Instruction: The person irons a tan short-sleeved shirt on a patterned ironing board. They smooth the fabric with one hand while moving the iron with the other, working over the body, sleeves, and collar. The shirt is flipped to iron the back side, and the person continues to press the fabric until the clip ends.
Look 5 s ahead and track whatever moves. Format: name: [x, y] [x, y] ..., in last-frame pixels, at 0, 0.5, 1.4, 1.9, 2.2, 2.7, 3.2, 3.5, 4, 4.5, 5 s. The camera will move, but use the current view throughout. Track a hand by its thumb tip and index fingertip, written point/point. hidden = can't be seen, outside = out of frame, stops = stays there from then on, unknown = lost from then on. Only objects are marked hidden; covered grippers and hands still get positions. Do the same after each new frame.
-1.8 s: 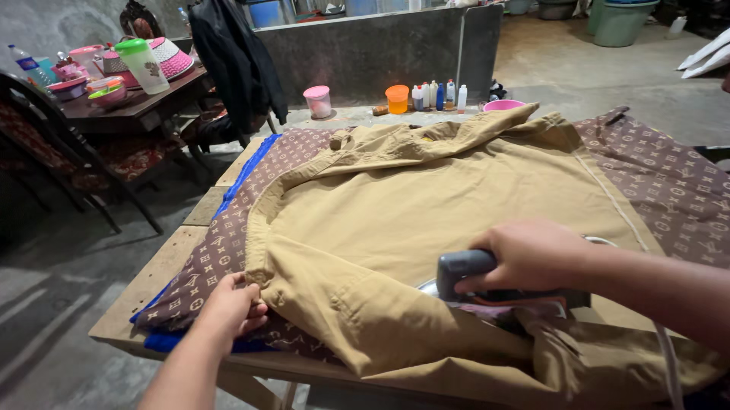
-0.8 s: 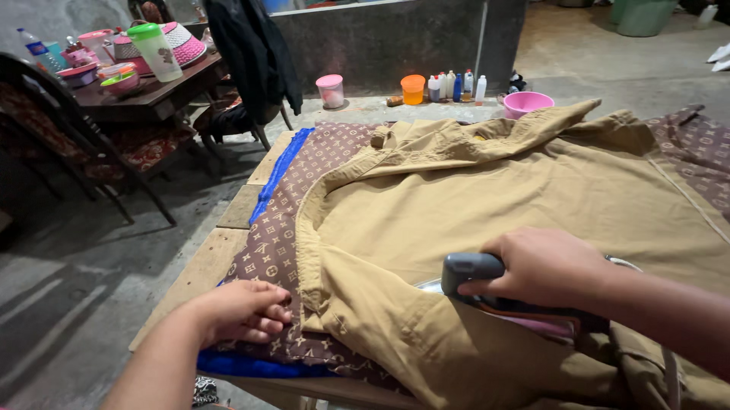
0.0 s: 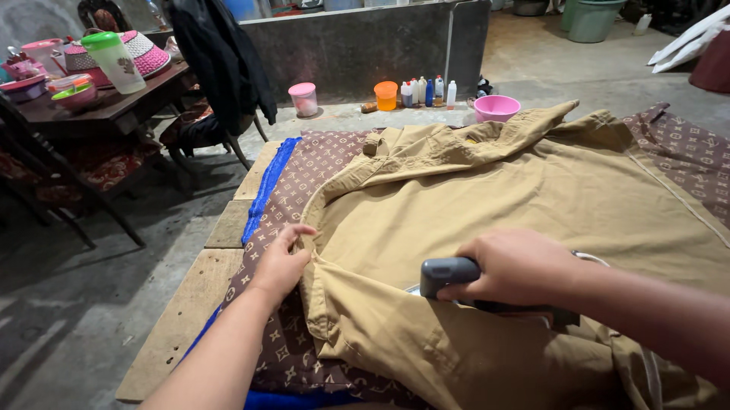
grey and orange clothes iron: [485, 298] [401, 282] [417, 289] [403, 241] [463, 292] [514, 305] [669, 307] [600, 310] outside outside [699, 287]
tan short-sleeved shirt: [502, 228] [493, 224] [492, 225] [491, 259] [493, 225] [497, 236] stops
left hand: [311, 251]/[316, 229] [302, 249]/[303, 219] [304, 256]/[302, 225] [305, 253]/[303, 223] [312, 252]/[303, 227] [396, 267]/[364, 241] [418, 290]/[369, 243] [415, 291]/[366, 245] [419, 290]/[375, 245] stops
right hand: [442, 302]/[463, 278] [371, 290]/[395, 269] [384, 295]/[408, 272] [365, 227]/[386, 214] [421, 292]/[442, 271] [478, 306]/[489, 284] [663, 305]/[652, 279] [569, 316]/[566, 287] outside/[721, 299] outside [672, 268]/[698, 265]

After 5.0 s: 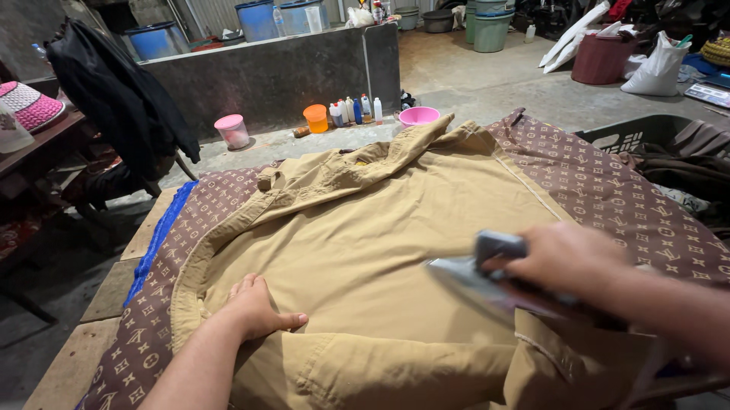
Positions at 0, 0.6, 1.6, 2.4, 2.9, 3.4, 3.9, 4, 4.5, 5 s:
grey and orange clothes iron: [519, 285] [527, 288] [473, 263] [547, 220] [557, 305] [483, 317] [573, 272] [538, 278] [416, 252] [498, 188]
right hand: [495, 272]/[521, 263] [499, 277]/[513, 260] [439, 243]/[472, 237] [519, 193]/[564, 197] [554, 305]/[556, 289] [479, 320]/[494, 294] [545, 249]/[567, 243] [504, 261]/[517, 248] [383, 240]/[416, 230] [467, 161]/[506, 165]

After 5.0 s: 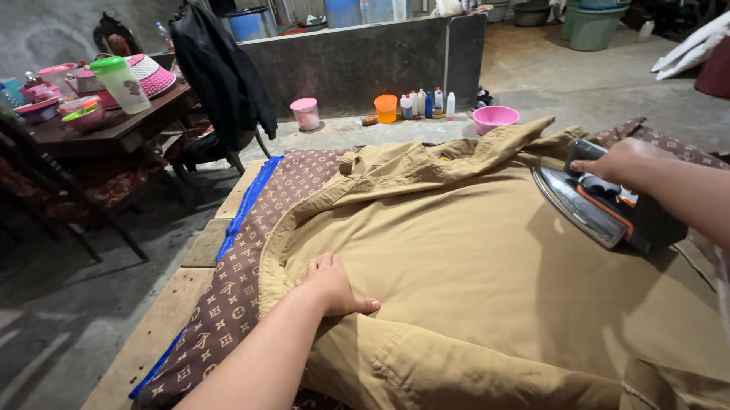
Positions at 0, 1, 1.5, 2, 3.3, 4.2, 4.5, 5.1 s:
grey and orange clothes iron: [605, 203] [545, 206] [500, 303] [480, 216] [618, 219] [649, 359] [703, 364] outside
tan short-sleeved shirt: [479, 260] [479, 260] [479, 260] [479, 260] [479, 260] [479, 260] [479, 260] [497, 275]
left hand: [376, 312]/[331, 257] [374, 312]/[328, 257] [371, 312]/[327, 260] [366, 312]/[324, 259] [438, 299]/[406, 246] [442, 304]/[410, 245] [428, 299]/[402, 251] [292, 321]/[272, 296]
right hand: [570, 167]/[619, 177] [513, 175]/[562, 187] [472, 286]/[497, 268] [450, 188]/[495, 190] [583, 184]/[636, 197] [618, 366]/[626, 343] [651, 366]/[643, 335] outside

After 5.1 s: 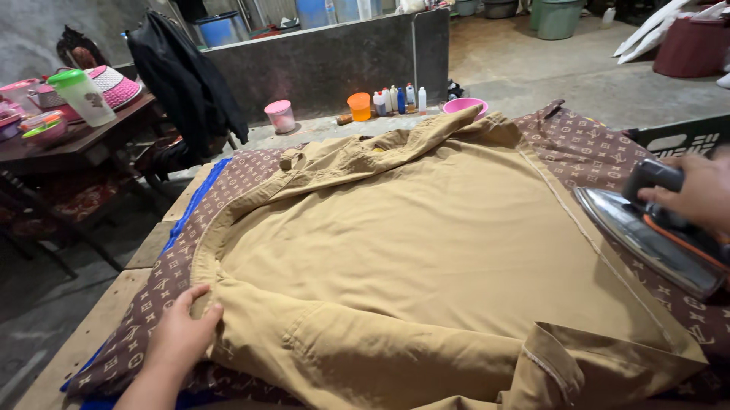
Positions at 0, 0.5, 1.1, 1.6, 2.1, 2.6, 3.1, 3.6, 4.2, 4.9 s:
grey and orange clothes iron: [655, 233] [669, 229] stops
tan short-sleeved shirt: [411, 256] [410, 259] [421, 243] [423, 244] [428, 241] [432, 241] [422, 240] [429, 244] [421, 248] [414, 250]
left hand: [220, 306]/[205, 285] [199, 291]/[214, 282] [248, 276]/[204, 258] [237, 330]/[228, 320] [245, 299]/[250, 292] [191, 355]/[195, 350] [206, 347]/[188, 344] [203, 357]/[182, 347] [258, 253]/[259, 239] [342, 361]/[322, 327]
right hand: [633, 192]/[661, 167] [558, 351]/[550, 345] [602, 271]/[614, 262] [633, 310]/[616, 266] [548, 227]/[540, 219] [601, 293]/[626, 267] [665, 344]/[654, 316] [679, 353]/[667, 341] [533, 213]/[528, 208] [543, 263]/[565, 221]

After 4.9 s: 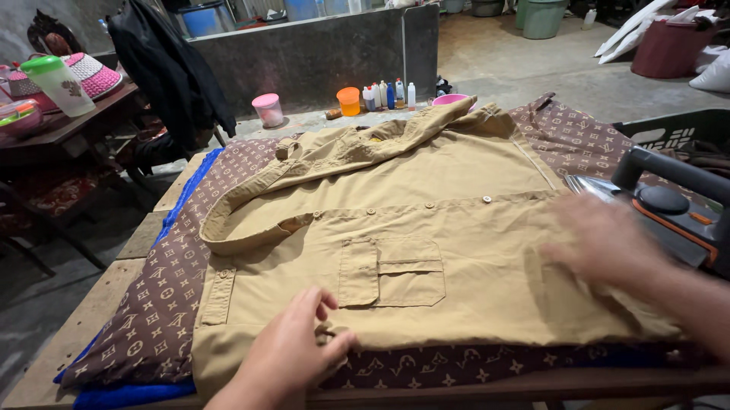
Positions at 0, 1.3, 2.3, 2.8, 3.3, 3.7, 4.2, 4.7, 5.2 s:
grey and orange clothes iron: [656, 205] [339, 304] [238, 298] [219, 281] [226, 284] [271, 295] [287, 269] [287, 263] [292, 275]
tan short-sleeved shirt: [416, 233] [385, 228] [250, 228] [223, 229] [212, 241] [196, 230] [224, 223] stops
left hand: [354, 339]/[331, 307] [216, 288]/[211, 307] [204, 292]/[202, 312] [202, 296]/[199, 317] [200, 296]/[199, 316] [195, 300]/[187, 307] [269, 277]/[251, 245] stops
right hand: [542, 244]/[562, 204] [308, 278]/[341, 264] [235, 286]/[276, 269] [225, 259]/[264, 249] [233, 255]/[278, 248] [277, 263]/[315, 255] [293, 232]/[334, 237] [289, 218]/[326, 227] [296, 227]/[334, 238]

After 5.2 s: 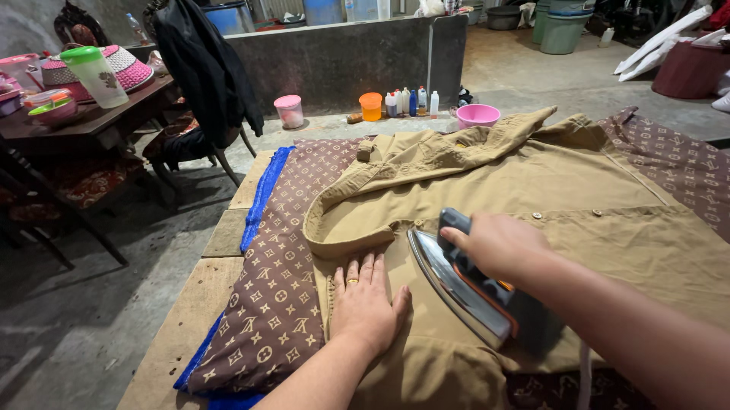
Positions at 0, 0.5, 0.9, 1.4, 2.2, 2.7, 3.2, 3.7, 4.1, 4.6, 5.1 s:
grey and orange clothes iron: [481, 282] [511, 298] [496, 263] [511, 285] [579, 312] [544, 255] [568, 277] [590, 290] [629, 270] [671, 300] outside
left hand: [405, 287]/[374, 253] [404, 288]/[374, 252] [405, 286]/[375, 250] [403, 281]/[375, 251] [402, 282]/[375, 252] [402, 282]/[375, 252] [402, 282]/[375, 251] [403, 284]/[376, 253] [403, 283]/[376, 252] [402, 285]/[376, 253] [500, 321]/[477, 268]
right hand: [444, 232]/[477, 244] [468, 250]/[492, 256] [467, 215]/[498, 228] [476, 232]/[508, 241] [548, 256]/[576, 255] [519, 206]/[548, 219] [543, 227]/[576, 247] [564, 244]/[587, 252] [608, 222]/[636, 228] [644, 254]/[679, 260] [711, 216]/outside

